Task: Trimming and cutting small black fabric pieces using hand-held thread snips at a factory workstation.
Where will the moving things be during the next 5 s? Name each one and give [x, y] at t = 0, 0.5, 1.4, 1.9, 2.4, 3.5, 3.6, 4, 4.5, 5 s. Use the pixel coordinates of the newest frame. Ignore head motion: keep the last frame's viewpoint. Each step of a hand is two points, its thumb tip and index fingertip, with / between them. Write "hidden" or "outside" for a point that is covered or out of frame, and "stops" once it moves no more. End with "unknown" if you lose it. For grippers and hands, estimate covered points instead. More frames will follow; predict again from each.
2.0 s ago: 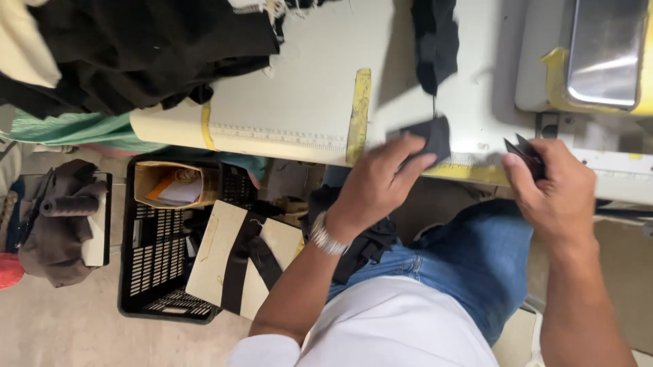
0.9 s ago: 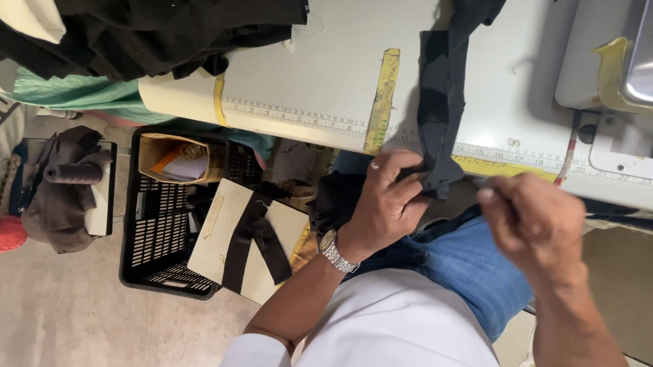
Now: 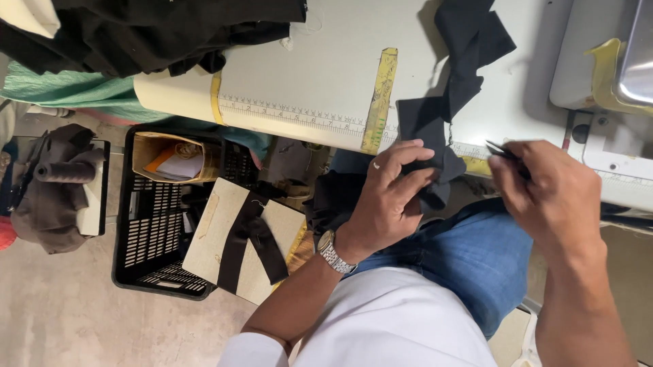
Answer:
black thread snips: [507, 157] [463, 181] [463, 199] [466, 171] [456, 187] [481, 192] [488, 176] [480, 157] [481, 121] [455, 123]
chain of black fabric pieces: [452, 102] [468, 95] [470, 110] [461, 123] [457, 129] [474, 96] [477, 88] [477, 88] [477, 83] [483, 106]
left hand: [430, 186]/[434, 176] [426, 200]/[435, 155] [432, 202]/[455, 163] [402, 219]/[439, 208] [396, 247]/[436, 234] [407, 226]/[441, 207] [403, 226]/[434, 210] [381, 236]/[401, 215] [384, 248]/[402, 216] [402, 184]/[422, 167]
right hand: [497, 159]/[510, 152] [459, 184]/[474, 174] [454, 201]/[472, 192] [464, 174]/[476, 173] [450, 190]/[465, 180] [476, 194]/[483, 194] [477, 176]/[495, 170] [482, 160]/[490, 166] [469, 130]/[487, 97] [425, 224]/[440, 229]

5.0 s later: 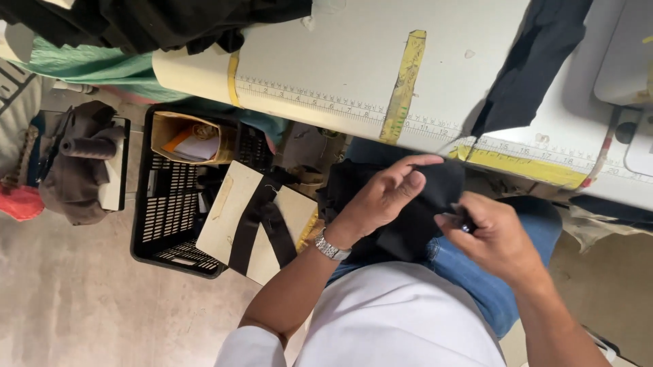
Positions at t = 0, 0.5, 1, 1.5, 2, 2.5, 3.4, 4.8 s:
black thread snips: [482, 114] [473, 185] [505, 197] [486, 200] [507, 206] [517, 195] [511, 180] [491, 200]
chain of black fabric pieces: [515, 97] [511, 97] [502, 98] [498, 107] [493, 109] [486, 109] [483, 111] [505, 103]
left hand: [420, 178]/[442, 161] [438, 221]/[441, 214] [438, 199]/[442, 189] [436, 208]/[457, 167] [428, 196]/[461, 180] [419, 208]/[449, 192] [431, 232]/[450, 221] [457, 214]/[467, 197]
right hand: [441, 220]/[457, 226] [469, 190]/[484, 178] [504, 205]/[502, 201] [480, 200]/[489, 191] [495, 205]/[513, 200] [511, 198]/[519, 198] [499, 179]/[518, 171] [492, 201]/[499, 200]

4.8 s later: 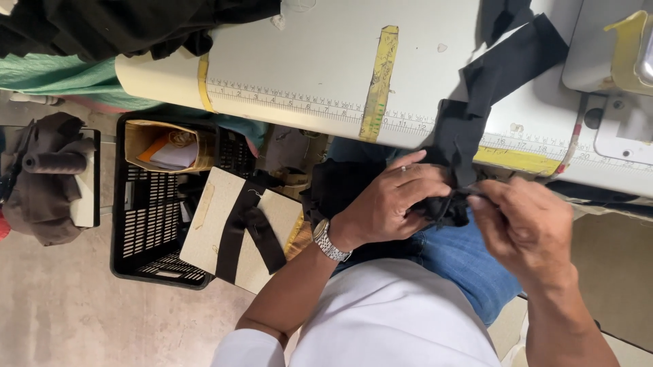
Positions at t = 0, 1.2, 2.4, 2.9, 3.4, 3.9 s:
black thread snips: [472, 194] [502, 113] [449, 198] [468, 170] [497, 160] [454, 175]
chain of black fabric pieces: [480, 97] [486, 73] [466, 84] [458, 94] [470, 91] [484, 63]
left hand: [440, 209]/[448, 192] [400, 249]/[410, 208] [430, 186]/[436, 167] [420, 205]/[430, 198] [406, 179]/[433, 166] [415, 183]/[441, 155]
right hand: [473, 194]/[480, 193] [497, 125]/[510, 123] [449, 206]/[451, 196] [462, 172]/[472, 160] [490, 158]/[499, 153] [450, 177]/[461, 174]

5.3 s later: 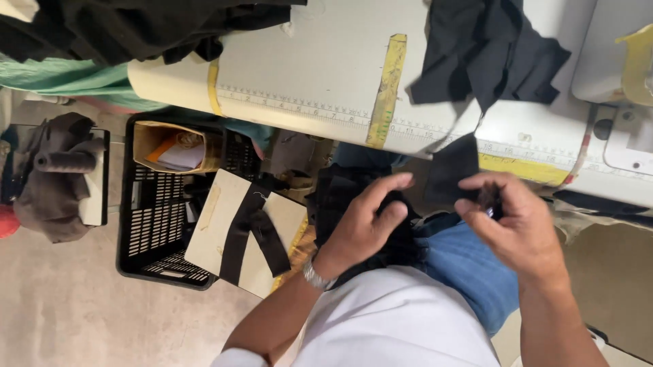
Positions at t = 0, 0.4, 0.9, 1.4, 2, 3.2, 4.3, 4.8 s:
black thread snips: [490, 200] [487, 188] [461, 174] [459, 175] [467, 68] [379, 167] [399, 185] [436, 166]
chain of black fabric pieces: [482, 76] [471, 92] [468, 96] [467, 99] [432, 97] [446, 60] [458, 58] [464, 57]
left hand: [402, 208]/[408, 177] [429, 179]/[431, 169] [433, 177]/[430, 126] [426, 166]/[448, 153] [264, 181]/[285, 145] [354, 200]/[364, 185] [376, 186]/[391, 153] [366, 190]/[375, 177]
right hand: [462, 207]/[465, 185] [472, 199]/[487, 170] [457, 178]/[470, 167] [461, 184]/[465, 181] [452, 75]/[461, 91] [379, 177]/[386, 160] [394, 190]/[401, 180] [433, 174]/[442, 167]

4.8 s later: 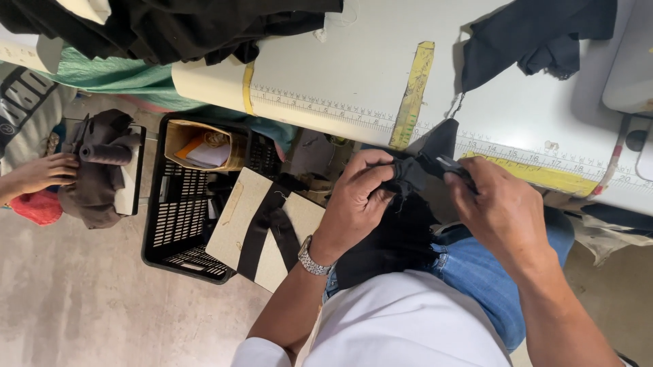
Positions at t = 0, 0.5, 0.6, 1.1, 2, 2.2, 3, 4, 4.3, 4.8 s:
black thread snips: [457, 171] [441, 168] [441, 172] [477, 131] [459, 139] [470, 157] [487, 89] [503, 187] [577, 209] [505, 104]
chain of black fabric pieces: [490, 66] [497, 62] [497, 62] [507, 52] [526, 40] [526, 40] [531, 46] [475, 12] [540, 34] [504, 83]
left hand: [387, 191]/[397, 178] [407, 196]/[413, 151] [415, 183]/[428, 141] [410, 177]/[426, 160] [422, 155]/[427, 145] [428, 182]/[435, 176] [411, 276]/[420, 232] outside/[507, 23] [493, 118]/[471, 122] [402, 165]/[397, 171]
right hand: [454, 179]/[464, 173] [440, 177]/[451, 164] [437, 178]/[448, 168] [480, 144]/[504, 144] [458, 149]/[473, 141] [453, 169]/[447, 158] [495, 106]/[510, 94] [499, 193]/[496, 170] [570, 217]/[570, 202] [505, 119]/[512, 94]

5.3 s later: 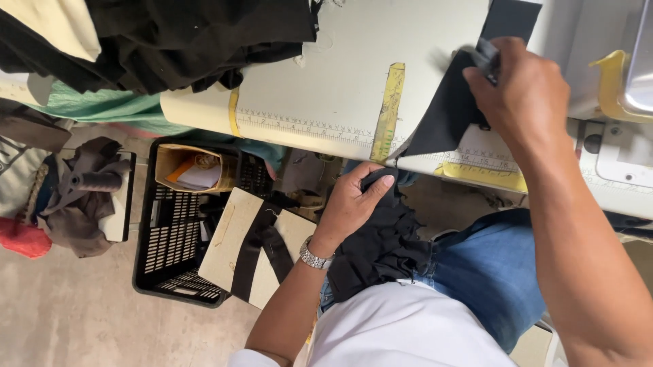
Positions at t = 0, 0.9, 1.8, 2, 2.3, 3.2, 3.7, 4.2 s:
black thread snips: [486, 61] [421, 201] [434, 204] [471, 204] [463, 188] [565, 192] [515, 217] [532, 204]
chain of black fabric pieces: [459, 102] [465, 124] [472, 123] [475, 120] [477, 120] [478, 129] [487, 124] [484, 127]
left hand: [391, 178]/[391, 180] [385, 190]/[393, 188] [421, 202]/[434, 184] [414, 199]/[422, 186] [423, 204]/[430, 194] [456, 176]/[472, 163] [460, 177]/[476, 165] [455, 185]/[474, 172]
right hand: [472, 71]/[494, 50] [416, 205]/[423, 191] [437, 214]/[437, 208] [465, 206]/[470, 202] [453, 189]/[467, 186] [547, 171]/[548, 180] [506, 219]/[514, 215] [525, 200]/[518, 203]

